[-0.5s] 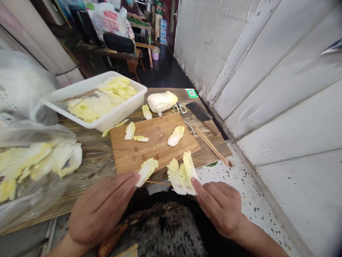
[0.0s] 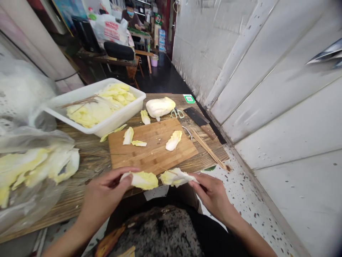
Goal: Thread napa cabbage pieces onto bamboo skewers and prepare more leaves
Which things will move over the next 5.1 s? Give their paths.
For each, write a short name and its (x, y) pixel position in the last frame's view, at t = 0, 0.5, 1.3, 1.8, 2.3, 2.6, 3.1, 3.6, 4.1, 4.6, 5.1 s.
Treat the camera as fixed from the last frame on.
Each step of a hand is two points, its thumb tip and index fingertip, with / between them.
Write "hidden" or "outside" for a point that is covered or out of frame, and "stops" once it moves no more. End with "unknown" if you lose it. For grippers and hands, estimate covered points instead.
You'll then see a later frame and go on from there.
bamboo skewer with cabbage leaves: (176, 177) (178, 173) (175, 185) (175, 186) (177, 186) (180, 189) (183, 193) (183, 193) (185, 194) (186, 198) (186, 203)
pale yellow cabbage leaf: (141, 180) (151, 180) (142, 182) (144, 182) (148, 181) (149, 185) (152, 191) (154, 193) (158, 194) (157, 194) (155, 201)
left hand: (131, 175)/(136, 170) (145, 183)/(145, 179) (145, 173)/(147, 172) (148, 173)/(147, 174) (149, 173)/(148, 171) (149, 179)/(150, 178) (153, 186)/(154, 185) (156, 187)/(160, 187) (155, 194)/(156, 188) (125, 243)/(149, 211) (130, 255)/(159, 218)
right hand: (192, 181)/(184, 176) (191, 178)/(183, 175) (191, 187)/(183, 186) (190, 184)/(190, 192) (192, 183)/(194, 193) (195, 186)/(199, 198) (198, 191)/(199, 200) (198, 191)/(200, 200) (200, 193)/(197, 197) (206, 214)/(197, 198) (211, 220)/(196, 204)

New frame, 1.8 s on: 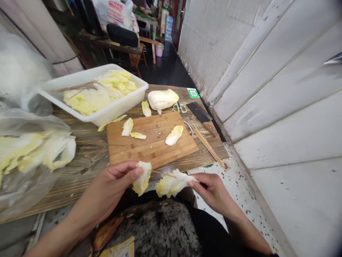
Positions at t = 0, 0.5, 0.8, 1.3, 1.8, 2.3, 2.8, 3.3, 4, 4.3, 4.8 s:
bamboo skewer with cabbage leaves: (174, 183) (176, 184) (178, 187) (181, 192) (181, 192) (183, 192) (184, 197) (184, 202) (173, 196) (167, 179) (166, 160)
pale yellow cabbage leaf: (142, 178) (145, 176) (147, 181) (149, 187) (151, 189) (156, 191) (154, 191) (152, 198) (153, 196) (157, 180) (158, 149)
left hand: (146, 169)/(145, 169) (147, 169)/(146, 166) (147, 175)/(148, 173) (150, 182)/(152, 181) (154, 184)/(157, 184) (152, 191)/(153, 184) (117, 239)/(144, 209) (122, 252)/(154, 218) (132, 223)/(152, 217) (130, 194)/(149, 189) (154, 158)/(157, 151)
right hand: (189, 182)/(188, 190) (191, 182)/(192, 191) (194, 185)/(197, 197) (197, 191)/(197, 199) (197, 191)/(198, 200) (199, 194)/(195, 197) (203, 215)/(196, 198) (209, 222)/(194, 204) (194, 211)/(182, 198) (179, 186)/(175, 183) (181, 159)/(185, 164)

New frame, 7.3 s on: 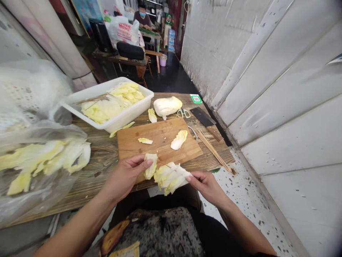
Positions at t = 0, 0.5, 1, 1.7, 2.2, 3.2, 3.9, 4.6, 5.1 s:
bamboo skewer with cabbage leaves: (172, 177) (172, 181) (175, 184) (181, 184) (189, 202) (182, 203) (171, 189) (151, 157) (144, 152)
pale yellow cabbage leaf: (165, 171) (166, 175) (168, 178) (171, 180) (177, 202) (173, 205) (167, 187) (150, 147) (143, 144)
short pale cabbage leaf: (151, 165) (150, 170) (153, 171) (159, 178) (165, 196) (164, 204) (161, 188) (144, 140) (137, 137)
left hand: (154, 161)/(156, 156) (154, 161)/(156, 160) (157, 166)/(160, 166) (158, 173)/(158, 172) (145, 217)/(167, 206) (144, 218)/(164, 211) (151, 192)/(155, 201) (141, 150)/(145, 145) (131, 145)/(136, 141)
right hand: (187, 177)/(185, 186) (188, 179)/(187, 188) (190, 180)/(191, 190) (195, 180)/(201, 191) (208, 217)/(202, 203) (204, 220)/(193, 205) (182, 193)/(184, 196) (173, 163)/(176, 166) (170, 170)/(166, 173)

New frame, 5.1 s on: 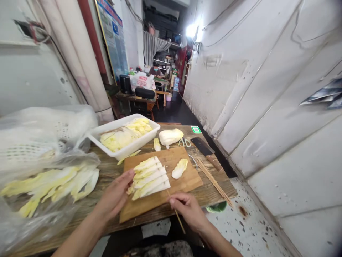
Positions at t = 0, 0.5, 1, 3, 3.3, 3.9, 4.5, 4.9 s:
bamboo skewer with cabbage leaves: (150, 178) (155, 153) (151, 151) (130, 122) (132, 120) stops
pale yellow cabbage leaf: (148, 171) (153, 147) (149, 144) hidden hidden hidden hidden hidden
short pale cabbage leaf: (145, 165) (151, 140) (148, 136) hidden hidden hidden hidden hidden
broad white and yellow cabbage leaf: (180, 168) (180, 168) (180, 168) (180, 168) (180, 168) (183, 166) (146, 184) (128, 188)
small yellow-tipped cabbage leaf: (157, 144) (157, 144) (157, 144) (157, 144) (157, 144) (155, 157) (153, 175) (146, 177)
left hand: (137, 173)/(141, 168) (157, 181)/(161, 180) (148, 172)/(149, 179) (131, 130)/(127, 127) (137, 128)/(134, 126) unknown
right hand: (170, 199)/(165, 202) (160, 181)/(155, 184) (145, 191)/(142, 200) (160, 191)/(158, 201) (161, 190)/(158, 199) (181, 174)/(176, 170) (153, 181)/(149, 182) (154, 175)/(152, 168)

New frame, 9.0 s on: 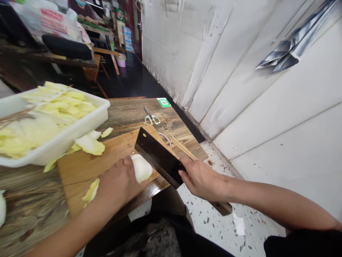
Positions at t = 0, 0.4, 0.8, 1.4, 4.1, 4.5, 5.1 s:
napa cabbage head: (124, 176) (124, 177) (123, 177) (121, 178) hidden (119, 168) (115, 172)
wooden-handled cleaver: (162, 158) (161, 159) (160, 159) (156, 159) (174, 123) stops
right hand: (181, 172)/(181, 168) (181, 174)/(180, 170) (180, 175)/(181, 171) (172, 174)/(176, 170) (211, 155)/(225, 147) (207, 152)/(209, 144) (128, 180)/(126, 167)

